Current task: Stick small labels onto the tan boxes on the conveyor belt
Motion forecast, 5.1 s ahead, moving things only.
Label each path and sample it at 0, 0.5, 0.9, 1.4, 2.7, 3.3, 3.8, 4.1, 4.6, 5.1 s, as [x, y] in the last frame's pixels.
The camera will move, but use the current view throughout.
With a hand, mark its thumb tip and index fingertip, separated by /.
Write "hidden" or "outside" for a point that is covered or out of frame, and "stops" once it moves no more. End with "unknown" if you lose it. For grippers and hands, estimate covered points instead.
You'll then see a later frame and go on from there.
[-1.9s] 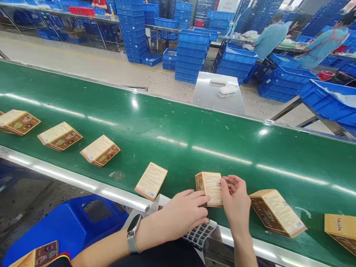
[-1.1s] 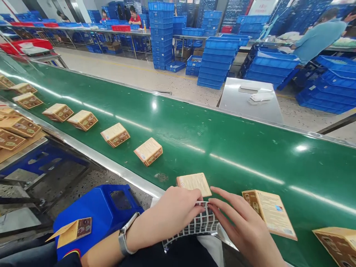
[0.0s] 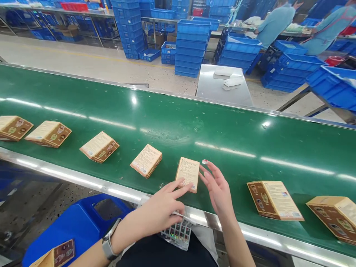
sheet of small labels: [177, 230] [189, 234] [193, 237] [208, 227] [183, 226] [193, 228] [215, 226] [202, 225] [184, 222] [185, 226]
tan printed box: [187, 174] [200, 176] [206, 175] [327, 214] stops
tan printed box: [146, 160] [146, 160] [146, 160] [146, 160] [207, 174] [221, 176] [308, 207] stops
tan printed box: [100, 147] [100, 147] [100, 147] [100, 147] [100, 147] [100, 147] [100, 147] [100, 147] [100, 147] [202, 172]
left hand: [181, 218]/[179, 221] [190, 224]/[188, 228] [200, 225]/[199, 226] [210, 220]/[209, 222] [193, 211]/[190, 213] [207, 213]/[201, 215] [217, 214]/[213, 214] [201, 206]/[197, 207] [190, 205]/[187, 206] [192, 210]/[189, 214]
right hand: [207, 172]/[208, 162] [212, 173]/[209, 171] [218, 176]/[217, 178] [239, 179]/[237, 174] [222, 171]/[221, 166] [229, 173]/[228, 176] [237, 190]/[235, 181] [213, 205]/[208, 197] [217, 189]/[216, 190] [214, 167]/[212, 165]

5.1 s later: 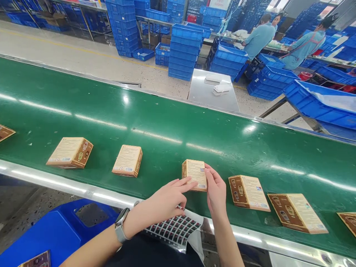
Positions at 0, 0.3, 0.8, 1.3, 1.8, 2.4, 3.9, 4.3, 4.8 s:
sheet of small labels: [177, 228] [184, 230] [195, 228] [183, 217] [169, 221] [175, 229] [165, 228] [163, 229] [174, 229]
tan printed box: [194, 175] [206, 175] [218, 177] [272, 215] stops
tan printed box: [127, 160] [127, 160] [127, 160] [127, 160] [127, 160] [183, 175] [252, 210] stops
tan printed box: [70, 152] [70, 152] [70, 152] [70, 152] [70, 152] [70, 152] [70, 152] [161, 182] [175, 184]
left hand: [184, 213]/[181, 216] [193, 214]/[190, 218] [201, 216]/[197, 216] [178, 202]/[176, 204] [170, 200]/[169, 204] [179, 213]/[176, 217] [164, 205]/[162, 210] [166, 219]/[164, 224] [177, 222]/[174, 227]
right hand: [206, 169]/[203, 167] [214, 172]/[211, 172] [226, 169]/[233, 169] [191, 200]/[190, 205] [187, 191]/[186, 192] [195, 169]/[194, 171] [187, 190]/[185, 191] [184, 172]/[183, 174] [195, 172]/[201, 169]

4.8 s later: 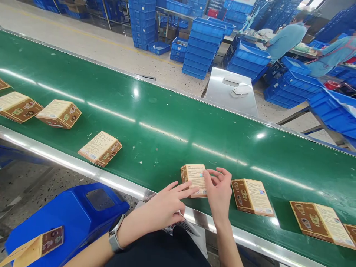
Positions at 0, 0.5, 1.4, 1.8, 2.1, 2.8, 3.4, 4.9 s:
sheet of small labels: [181, 225] [183, 223] [144, 216] [154, 223] [159, 226] [170, 222] [150, 209] [151, 206]
tan printed box: [194, 180] [224, 206] [224, 206] [224, 206] [224, 206] [224, 206] hidden hidden
tan printed box: [100, 148] [100, 148] [100, 148] [160, 170] [163, 173] [182, 197] stops
tan printed box: [59, 113] [59, 113] [59, 113] [59, 113] [59, 113] [59, 113] [59, 113] [127, 156]
left hand: [184, 218]/[181, 223] [183, 199]/[181, 201] [140, 193]/[139, 199] [160, 208]/[159, 214] [168, 212]/[166, 217] [170, 197]/[166, 206] [139, 173]/[139, 185] [152, 175]/[148, 188]
right hand: [207, 171]/[213, 169] [194, 202]/[191, 194] [186, 169]/[184, 168] [172, 163]/[171, 165] [177, 166]/[177, 169] [180, 198]/[178, 189] [177, 187]/[176, 187] [162, 143]/[167, 139]

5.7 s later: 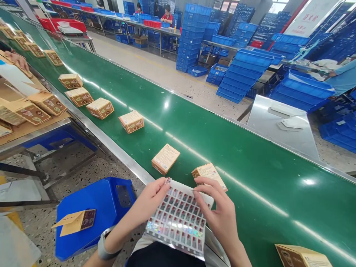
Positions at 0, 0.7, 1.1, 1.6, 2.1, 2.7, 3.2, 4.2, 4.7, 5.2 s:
sheet of small labels: [178, 219] [169, 224] [174, 230] [186, 231] [191, 235] [161, 184] [171, 204] [185, 215] [195, 218] [207, 221]
tan printed box: [166, 159] [178, 164] [184, 169] [227, 201] [227, 201] [227, 201] [227, 201] [227, 201] hidden hidden
tan printed box: [131, 122] [131, 122] [131, 122] [131, 122] [131, 122] [131, 122] [171, 150] [185, 160] [220, 189] outside
left hand: [171, 183]/[167, 194] [175, 198]/[173, 207] [181, 206]/[181, 216] [190, 203]/[188, 213] [193, 203]/[190, 212] [159, 165]/[158, 168] [169, 183]/[165, 187] [185, 202]/[181, 205] unknown
right hand: [198, 189]/[195, 191] [189, 158]/[187, 162] [194, 164]/[193, 167] [211, 169]/[211, 168] [193, 195]/[191, 196] [195, 158]/[189, 157] [182, 147]/[181, 149] [202, 157]/[208, 157] unknown

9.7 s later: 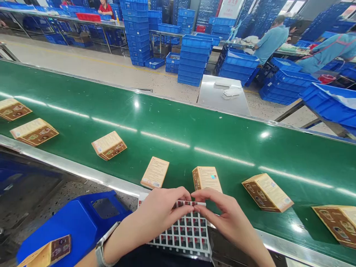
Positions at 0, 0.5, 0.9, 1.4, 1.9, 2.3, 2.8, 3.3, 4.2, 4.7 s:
sheet of small labels: [181, 230] [165, 220] [162, 221] [165, 222] [178, 214] [170, 210] [153, 202] [167, 215] [182, 211] [161, 212]
tan printed box: [155, 173] [155, 173] [174, 178] [182, 181] [209, 193] stops
tan printed box: [109, 145] [109, 145] [109, 145] [109, 145] [109, 145] [109, 145] [109, 145] [161, 164] [185, 173] [185, 173]
left hand: [190, 208]/[190, 206] [168, 200]/[170, 204] [165, 213]/[164, 221] [177, 218]/[175, 227] [177, 203]/[179, 204] [169, 198]/[168, 202] [159, 189]/[156, 192] [168, 204]/[166, 206] [181, 203]/[180, 204] [164, 195]/[162, 199]
right hand: [196, 208]/[193, 200] [191, 194]/[188, 195] [187, 172]/[185, 172] [195, 177]/[195, 180] [199, 187]/[197, 181] [182, 197]/[176, 193] [185, 169]/[184, 165] [178, 158]/[178, 161] [193, 165]/[194, 162] [175, 191]/[169, 192]

